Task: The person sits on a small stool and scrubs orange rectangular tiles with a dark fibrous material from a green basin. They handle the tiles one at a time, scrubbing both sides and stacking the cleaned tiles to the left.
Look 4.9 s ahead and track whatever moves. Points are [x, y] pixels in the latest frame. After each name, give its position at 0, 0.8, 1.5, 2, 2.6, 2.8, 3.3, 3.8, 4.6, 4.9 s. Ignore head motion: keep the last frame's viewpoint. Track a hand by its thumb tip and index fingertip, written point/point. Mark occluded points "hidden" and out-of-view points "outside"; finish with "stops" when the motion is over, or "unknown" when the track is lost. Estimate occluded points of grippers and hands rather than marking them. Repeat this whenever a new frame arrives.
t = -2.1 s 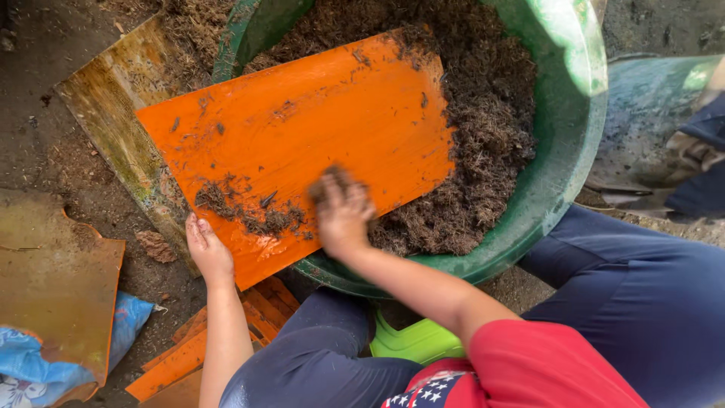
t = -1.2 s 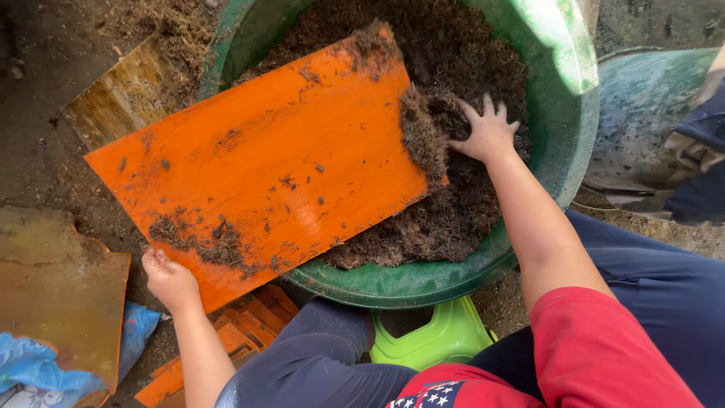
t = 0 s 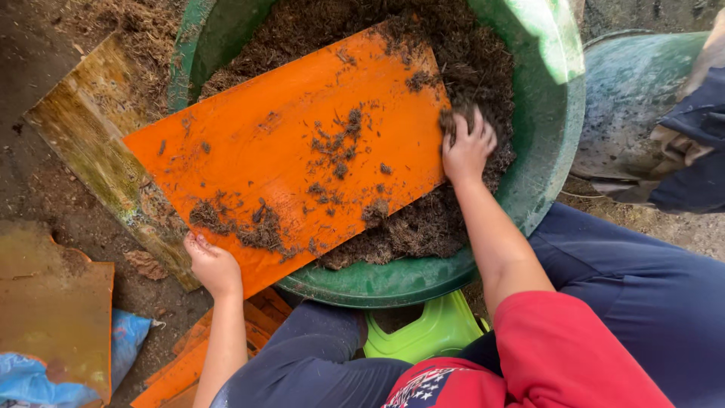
orange rectangular tile: [294, 153] [296, 168] [319, 145] [314, 128] [307, 127] [309, 124] [325, 125] [330, 129] stops
clump of dark fibrous material: [462, 122] [366, 47] [473, 107] [363, 137] [210, 105] [224, 155] [292, 211] [365, 109] [274, 214] [274, 239]
left hand: [202, 239]/[193, 233] [205, 240]/[191, 233] [220, 220]/[214, 212] [195, 216]/[219, 188] [213, 220]/[231, 190] [210, 221]/[233, 190] [214, 225]/[231, 193] [222, 229]/[234, 199] [204, 232]/[227, 196] [194, 224]/[224, 197]
right hand: [448, 137]/[456, 117] [348, 48]/[351, 28] [451, 115]/[464, 93] [367, 162]/[356, 121] [198, 128]/[173, 96] [226, 182]/[201, 167] [298, 237]/[273, 222] [369, 104]/[372, 59] [266, 236]/[243, 227] [267, 266]/[246, 253]

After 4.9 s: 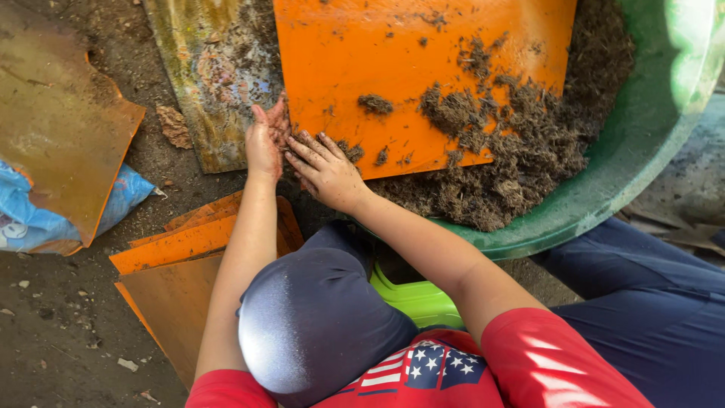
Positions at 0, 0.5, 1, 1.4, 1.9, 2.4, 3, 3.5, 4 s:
orange rectangular tile: [425, 74] [417, 74] [399, 77] [396, 79] [396, 78] [409, 77] [417, 77] [416, 89] [411, 91]
clump of dark fibrous material: [317, 156] [449, 116] [474, 64] [431, 121] [528, 131] [548, 120] [420, 40] outside outside
left hand: [252, 104]/[285, 94] [260, 122]/[278, 100] [259, 132]/[271, 109] [259, 134]/[268, 112] [261, 130]/[266, 109] [270, 123]/[275, 103] [284, 123]/[288, 103] [279, 136]/[283, 119] [273, 134]/[277, 117]
right hand: [303, 178]/[289, 156] [425, 121]/[453, 95] [452, 70]/[461, 40] [409, 129]/[429, 99] [497, 130]/[513, 106] [537, 127]/[567, 118] [405, 55]/[424, 13] [378, 7]/outside [303, 11]/outside

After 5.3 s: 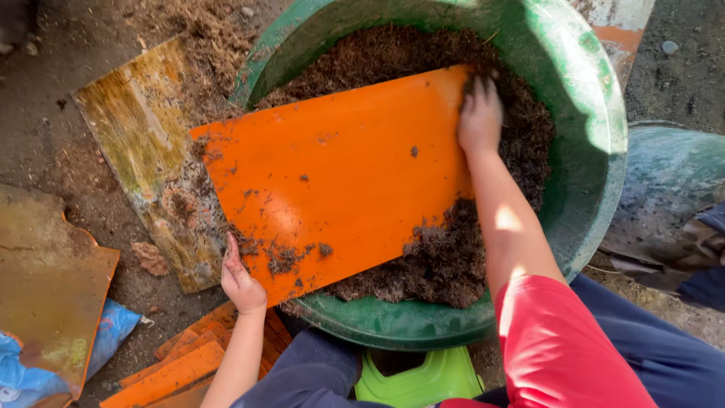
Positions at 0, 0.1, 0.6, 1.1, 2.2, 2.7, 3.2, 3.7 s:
orange rectangular tile: [346, 181] [347, 182] [346, 168] [342, 168] [377, 156] [373, 160] [362, 164] [350, 175]
clump of dark fibrous material: [480, 88] [492, 113] [346, 219] [486, 169] [253, 119] [311, 245] [329, 209] [378, 152]
left hand: [229, 259]/[231, 235] [230, 258]/[232, 234] [234, 238]/[234, 215] [242, 232]/[228, 218] [248, 228]/[258, 212] [242, 229]/[255, 209] [235, 227]/[244, 212] [229, 238]/[236, 223]
right hand: [470, 94]/[479, 74] [482, 123]/[491, 104] [328, 236]/[335, 207] [475, 173]/[489, 153] [262, 136]/[246, 109] [318, 252]/[301, 242] [317, 243]/[316, 207] [373, 173]/[359, 152]

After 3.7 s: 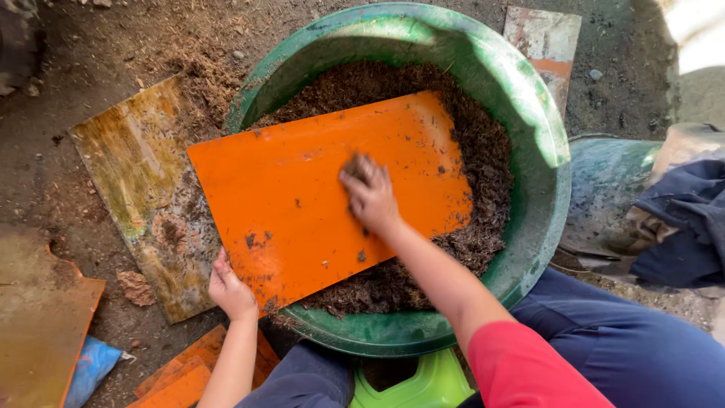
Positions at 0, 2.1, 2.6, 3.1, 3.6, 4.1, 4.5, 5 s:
orange rectangular tile: [334, 198] hidden outside outside [188, 374] stops
grimy brown-stained rectangular tile: [153, 198] [153, 198] [153, 198] [153, 198] [153, 198] [153, 198] [153, 198] [166, 207]
right hand: [355, 193]/[341, 174] [433, 167]/[428, 113] [445, 136]/[441, 90] [468, 155]/[461, 118] [431, 201]/[422, 176] [413, 269]/[413, 254] [411, 280]/[409, 268] [412, 281]/[409, 270]

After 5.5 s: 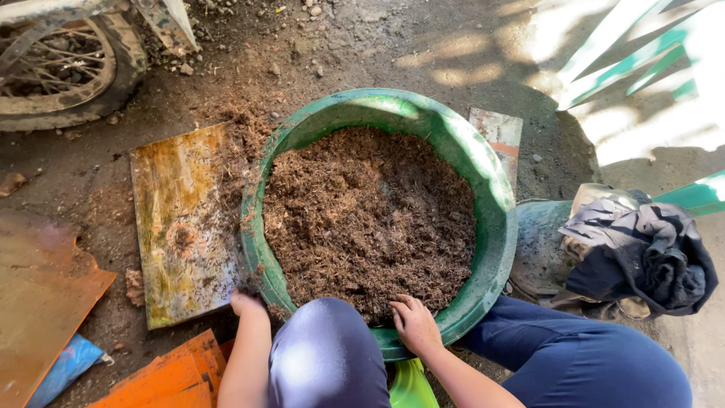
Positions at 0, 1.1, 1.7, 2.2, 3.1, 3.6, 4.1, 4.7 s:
grimy brown-stained rectangular tile: [193, 224] [88, 255] outside [284, 167] [342, 197] [338, 219] [336, 227] [336, 211]
clump of dark fibrous material: hidden hidden hidden hidden hidden hidden [391, 299] [320, 261]
left hand: [224, 282]/[230, 275] [13, 202]/[26, 205] outside [59, 77]/[68, 74] [236, 229]/[239, 229] [237, 253]/[234, 249] [232, 247]/[234, 249] [239, 259]/[235, 260]
right hand: [395, 313]/[393, 303] [373, 295]/[372, 286] [371, 284]/[372, 281] [368, 313]/[368, 287] [365, 314]/[374, 282] [373, 322]/[375, 292] [394, 314]/[390, 278] [293, 286]/[293, 256]

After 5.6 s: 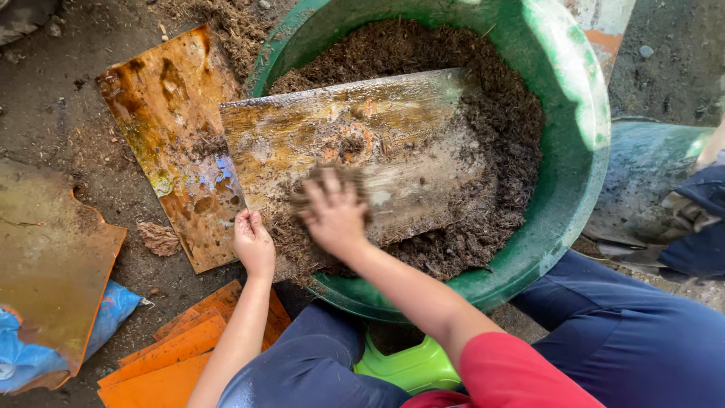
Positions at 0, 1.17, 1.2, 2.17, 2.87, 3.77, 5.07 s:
grimy brown-stained rectangular tile: [357, 170] [351, 173] [351, 174] [344, 177] [346, 170] [341, 166] [343, 138]
clump of dark fibrous material: [331, 195] [281, 157] [294, 146] [358, 86] [361, 160] [496, 151] [386, 140]
left hand: [256, 214]/[255, 212] [248, 221]/[246, 218] [247, 222]/[246, 219] [243, 226]/[240, 223] [244, 216]/[244, 216] [237, 216]/[237, 214] [244, 213]/[229, 193]
right hand: [312, 207]/[316, 176] [266, 166]/[264, 143] [282, 156]/[278, 137] [348, 86]/[353, 95] [350, 160]/[354, 157] [478, 144]/[493, 138] [358, 154]/[376, 120]

